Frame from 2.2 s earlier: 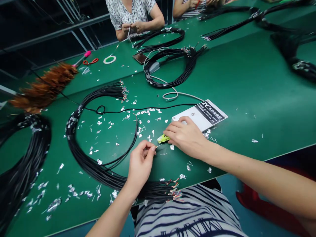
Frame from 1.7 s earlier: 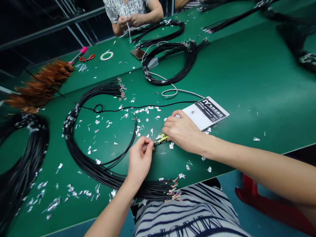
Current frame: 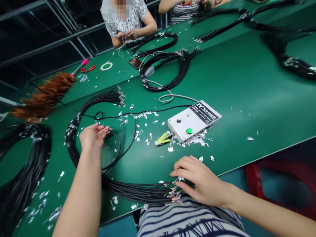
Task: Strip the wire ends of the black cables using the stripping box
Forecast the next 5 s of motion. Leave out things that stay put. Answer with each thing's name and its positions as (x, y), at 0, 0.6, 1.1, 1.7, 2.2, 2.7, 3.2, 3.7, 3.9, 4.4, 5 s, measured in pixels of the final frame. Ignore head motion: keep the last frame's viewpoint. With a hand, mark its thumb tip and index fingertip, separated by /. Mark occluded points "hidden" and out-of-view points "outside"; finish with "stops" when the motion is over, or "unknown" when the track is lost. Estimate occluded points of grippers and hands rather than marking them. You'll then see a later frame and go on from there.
black cable: (118, 151) (119, 177) (120, 176) (120, 176) (121, 176) (123, 179) (122, 181) (120, 179) (122, 178) (122, 178) (120, 170)
left hand: (101, 123)/(100, 122) (157, 157)/(162, 161) (160, 160)/(162, 166) (156, 157)/(159, 163) (161, 156)/(161, 154) (156, 156)/(159, 159) (154, 155)/(158, 160) (153, 145)/(153, 149) (154, 144)/(154, 149) (155, 144)/(153, 148) (152, 145)/(150, 149)
right hand: (177, 179)/(173, 179) (167, 151)/(163, 150) (157, 154)/(161, 156) (154, 151)/(154, 155) (155, 160)/(160, 159) (167, 153)/(163, 154) (163, 149)/(168, 152) (165, 135)/(167, 140) (165, 135)/(167, 139) (165, 138)/(164, 137) (197, 138)/(190, 142)

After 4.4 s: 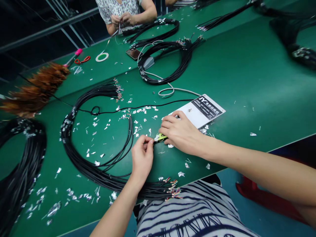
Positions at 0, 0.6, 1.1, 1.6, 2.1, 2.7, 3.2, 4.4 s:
black cable: (120, 176) (118, 167) (115, 179) (116, 178) (117, 179) (117, 179) (117, 177) (119, 162)
yellow-green clip of the stripping box: (161, 137) (163, 135) (163, 135) (163, 135) (163, 135) (163, 135) (160, 138) (157, 128)
left hand: (155, 140)/(152, 144) (151, 141)/(149, 145) (159, 156)/(159, 162) (157, 165)/(160, 172) (159, 165)/(162, 171) (158, 159)/(160, 166) (151, 141)/(150, 147) (155, 140)/(151, 144)
right hand: (165, 134)/(164, 133) (199, 133)/(192, 138) (158, 157)/(162, 158) (170, 158)/(173, 166) (165, 163)/(167, 167) (168, 153)/(173, 157) (166, 129)/(168, 135) (202, 134)/(192, 136)

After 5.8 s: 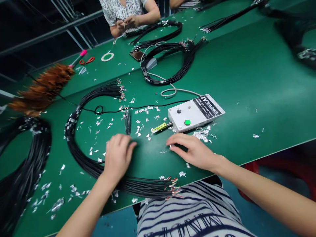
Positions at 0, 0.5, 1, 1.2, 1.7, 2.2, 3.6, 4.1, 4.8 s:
black cable: hidden (114, 167) (117, 167) (119, 167) (120, 172) (119, 175) (117, 166) (114, 165) (120, 138)
left hand: (135, 142)/(133, 143) (148, 159)/(148, 163) (161, 150)/(162, 152) (159, 148)/(160, 144) (160, 145)/(157, 149) (155, 144)/(153, 150) (154, 128)/(149, 132) (154, 128)/(149, 132) (111, 121)/(109, 121)
right hand: (170, 146)/(166, 146) (172, 149)/(164, 153) (164, 152)/(165, 148) (160, 149)/(163, 152) (161, 149)/(162, 152) (161, 142)/(163, 144) (164, 123)/(165, 127) (189, 124)/(185, 123) (184, 155)/(179, 155)

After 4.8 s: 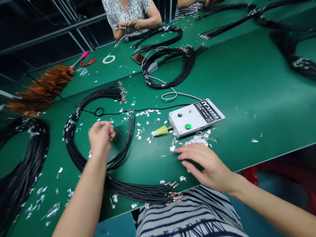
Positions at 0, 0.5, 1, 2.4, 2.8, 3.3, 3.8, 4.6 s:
black cable: hidden (121, 186) (116, 181) (120, 178) stops
left hand: (112, 124)/(110, 125) (156, 182)/(161, 189) (158, 160)/(160, 164) (158, 159)/(162, 163) (156, 156)/(158, 160) (157, 156)/(159, 159) (156, 150)/(157, 150) (151, 145)/(152, 149)
right hand: (186, 160)/(180, 160) (179, 168)/(174, 171) (168, 154)/(161, 152) (166, 155)/(159, 154) (168, 154)/(164, 151) (158, 154)/(160, 154) (157, 153)/(160, 156) (161, 141)/(162, 140)

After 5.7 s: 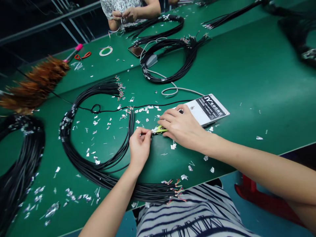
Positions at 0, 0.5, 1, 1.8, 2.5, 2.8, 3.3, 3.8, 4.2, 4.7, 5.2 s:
black cable: (118, 170) (114, 177) (120, 169) (130, 158) stops
black cable: hidden hidden hidden (116, 184) (117, 178) (117, 177) (118, 176) (118, 176) (120, 178) (123, 182) (117, 183)
right hand: (167, 127)/(163, 126) (198, 133)/(192, 138) (185, 167)/(179, 168) (180, 158)/(175, 160) (173, 152)/(168, 149) (163, 153)/(161, 148) (158, 153)/(158, 146) (156, 149)/(158, 152) (157, 151)/(160, 155) (162, 150)/(163, 154) (160, 149)/(165, 153)

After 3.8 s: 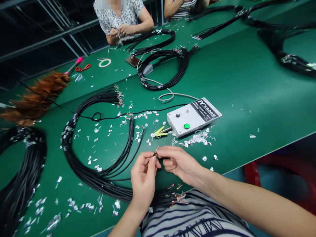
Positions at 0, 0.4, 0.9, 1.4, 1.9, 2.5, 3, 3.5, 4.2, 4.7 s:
black cable: (121, 180) (123, 181) (126, 185) (120, 187) (113, 183) (116, 179) (116, 179) (112, 176) (113, 186) (117, 182)
left hand: (158, 155)/(156, 157) (160, 153)/(160, 151) (157, 155)/(160, 161) (156, 152)/(156, 159) (151, 137)/(147, 142) (153, 135)/(150, 139) (153, 135)/(150, 139) (147, 137)/(143, 141) (152, 140)/(148, 146) (152, 136)/(149, 141)
right hand: (156, 152)/(158, 155) (157, 154)/(160, 157) (162, 153)/(163, 157) (160, 152)/(165, 156) (163, 127)/(166, 133) (165, 128)/(166, 132) (187, 126)/(183, 124) (193, 134)/(190, 137) (163, 132)/(161, 131) (164, 127)/(165, 132)

